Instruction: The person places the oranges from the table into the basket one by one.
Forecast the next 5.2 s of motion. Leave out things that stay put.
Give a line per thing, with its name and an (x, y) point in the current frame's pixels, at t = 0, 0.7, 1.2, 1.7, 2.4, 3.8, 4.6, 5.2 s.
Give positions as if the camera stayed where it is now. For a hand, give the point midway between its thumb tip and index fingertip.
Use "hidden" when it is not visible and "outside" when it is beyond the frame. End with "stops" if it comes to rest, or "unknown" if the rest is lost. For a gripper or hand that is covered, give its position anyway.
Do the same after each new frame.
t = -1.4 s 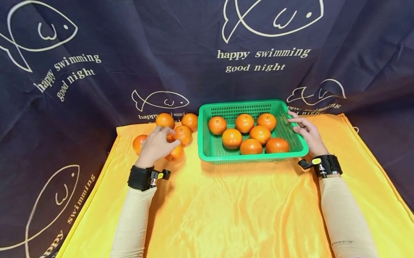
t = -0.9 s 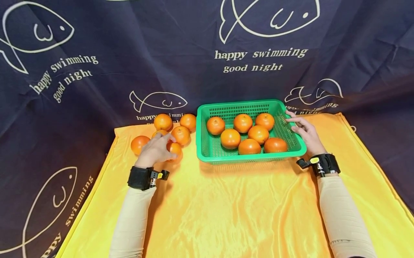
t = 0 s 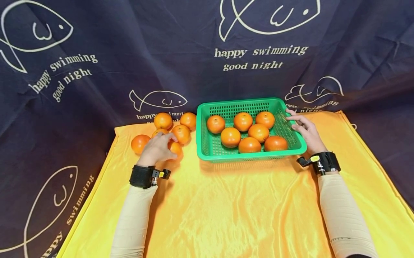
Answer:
orange: (172, 149) (173, 138) (178, 130) (189, 116) (213, 116) (218, 146) stops
left hand: (173, 150) (172, 137) (176, 129) (189, 114) (215, 115) (219, 145) (221, 149) (223, 148)

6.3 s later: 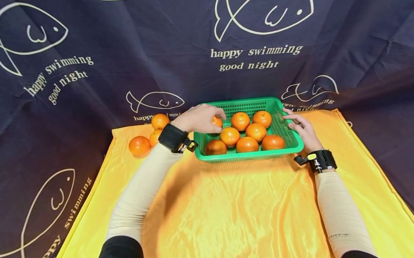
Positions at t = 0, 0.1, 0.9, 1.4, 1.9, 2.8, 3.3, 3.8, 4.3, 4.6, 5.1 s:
orange: (177, 135) (177, 135) (177, 135) (177, 135) (180, 134) (180, 134) (177, 128) (179, 122) (188, 111) (195, 107) (214, 105)
left hand: (221, 125) (216, 123) (179, 124) (180, 130) (183, 136) (182, 136) (178, 130) (180, 122) (189, 109) (197, 105) (216, 103)

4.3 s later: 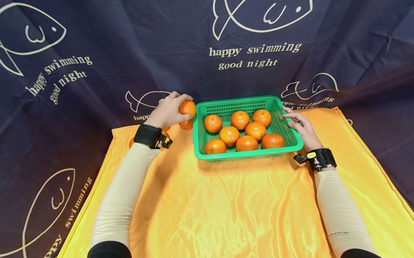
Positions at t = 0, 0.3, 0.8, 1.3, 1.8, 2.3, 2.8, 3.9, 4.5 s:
orange: (187, 110) (194, 106) (212, 104) (227, 105) (227, 112) (229, 115) stops
left hand: (188, 108) (196, 104) (215, 102) (230, 103) (230, 110) (233, 114) (234, 116) (222, 104) (200, 105)

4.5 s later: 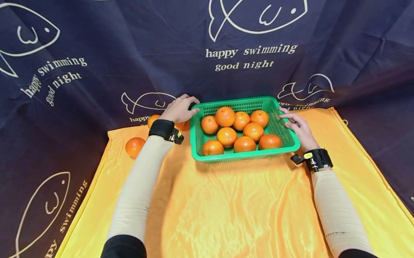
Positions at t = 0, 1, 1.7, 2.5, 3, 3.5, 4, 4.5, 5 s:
orange: (183, 123) (183, 123) (183, 122) (184, 122) (183, 121) (181, 116) (181, 111) (189, 108) (205, 105)
left hand: (197, 106) (186, 114) (187, 123) (186, 121) (184, 121) (181, 115) (182, 108) (189, 105) (206, 103)

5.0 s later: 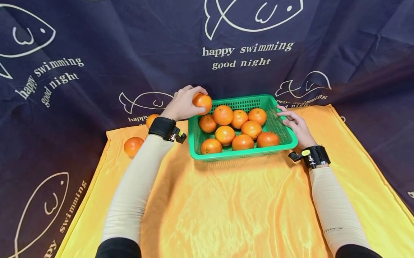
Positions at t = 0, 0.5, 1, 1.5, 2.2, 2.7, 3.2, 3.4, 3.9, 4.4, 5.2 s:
orange: (202, 104) (226, 107) (243, 110) (243, 119) (241, 124) (239, 123) stops
left hand: (204, 102) (229, 105) (246, 109) (245, 119) (242, 125) (241, 125) (242, 125) (243, 121) (236, 107) (211, 104) (174, 108)

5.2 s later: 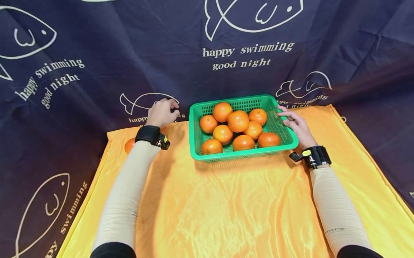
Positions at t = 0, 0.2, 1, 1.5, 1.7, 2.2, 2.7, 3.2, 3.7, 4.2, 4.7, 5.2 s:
orange: (156, 124) (156, 124) (156, 124) (157, 124) (158, 123) (158, 124) (158, 124) (157, 121) (157, 116) (167, 112) (186, 107) (205, 109)
left hand: (175, 109) (169, 111) (158, 114) (157, 119) (159, 120) (158, 122) (158, 122) (157, 118) (156, 112) (166, 108) (186, 104) (205, 108)

